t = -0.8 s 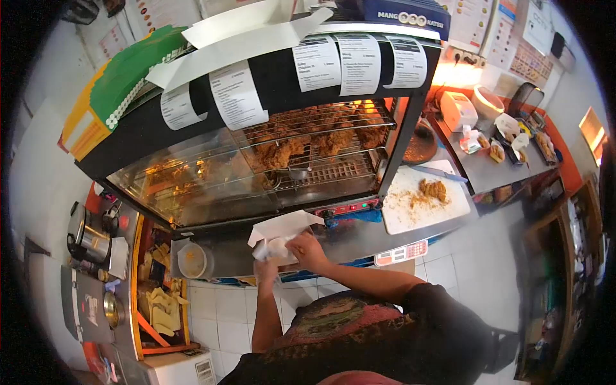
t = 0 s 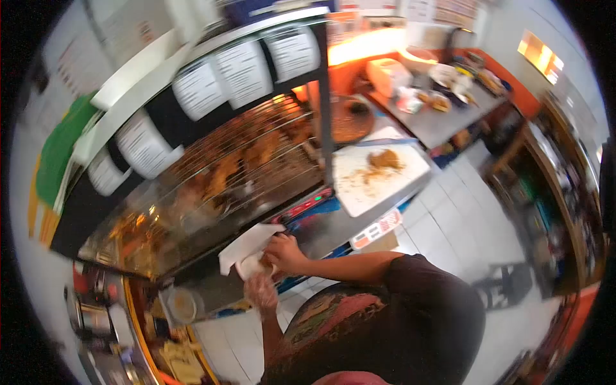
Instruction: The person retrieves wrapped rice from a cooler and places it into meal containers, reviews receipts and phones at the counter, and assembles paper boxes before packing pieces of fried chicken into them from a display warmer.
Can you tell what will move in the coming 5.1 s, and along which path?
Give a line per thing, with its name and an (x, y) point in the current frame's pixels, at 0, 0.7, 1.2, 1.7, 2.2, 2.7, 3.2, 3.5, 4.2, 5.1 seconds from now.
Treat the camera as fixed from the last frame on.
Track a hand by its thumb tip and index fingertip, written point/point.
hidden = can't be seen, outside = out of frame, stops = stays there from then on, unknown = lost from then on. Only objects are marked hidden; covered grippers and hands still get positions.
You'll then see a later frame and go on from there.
white order receipt: (244, 72) (242, 78) (374, 192) (491, 169) (491, 134) (491, 118) (484, 107) (477, 106) stops
white order receipt with black header: (294, 53) (294, 53) (294, 53) (352, 61) (449, 120) (428, 118) (430, 114) stops
left hand: (268, 279)/(262, 275) (275, 285)/(268, 276) (293, 199)/(276, 186) (373, 75)/(349, 80) (451, 122)/(447, 121) (427, 116)/(425, 118) (425, 107)/(419, 110) (435, 108)/(427, 107) (447, 105)/(441, 99) outside
right hand: (270, 253)/(265, 247) (254, 110)/(270, 91) (377, 190)/(379, 181) (491, 176)/(488, 167) (494, 138)/(492, 131) (492, 123)/(490, 117) (485, 112)/(484, 105) (475, 111)/(476, 108) (480, 109)/(480, 106) (461, 153)/(461, 146)

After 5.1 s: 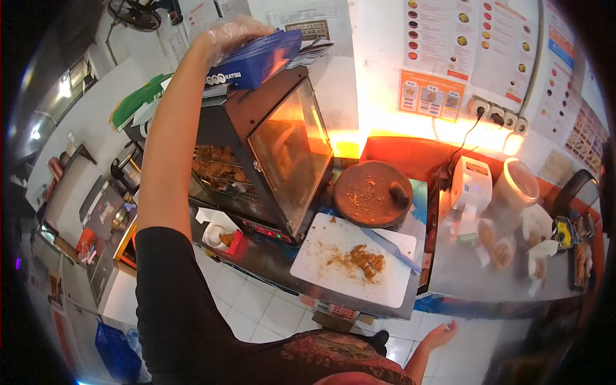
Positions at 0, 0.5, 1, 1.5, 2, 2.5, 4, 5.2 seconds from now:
paper meal box with white interior: hidden hidden (416, 175) (376, 271) (347, 212) (337, 228) stops
blue and orange paper meal box: hidden hidden (423, 190) (379, 279) (331, 258) (320, 300) (254, 280) (228, 290)
left hand: (273, 32)/(274, 39) (278, 28)/(274, 26) (370, 258)/(374, 237) (365, 323)/(363, 321) (297, 295)/(297, 287) (306, 305)/(311, 309) (251, 265)/(254, 260) (203, 270)/(205, 261)
right hand: (444, 327)/(454, 320) (428, 327)/(440, 321) (411, 289)/(416, 264) (370, 318)/(373, 306) (363, 267)/(367, 261) (320, 295)/(325, 286) (261, 305)/(260, 290) (251, 278)/(248, 265)

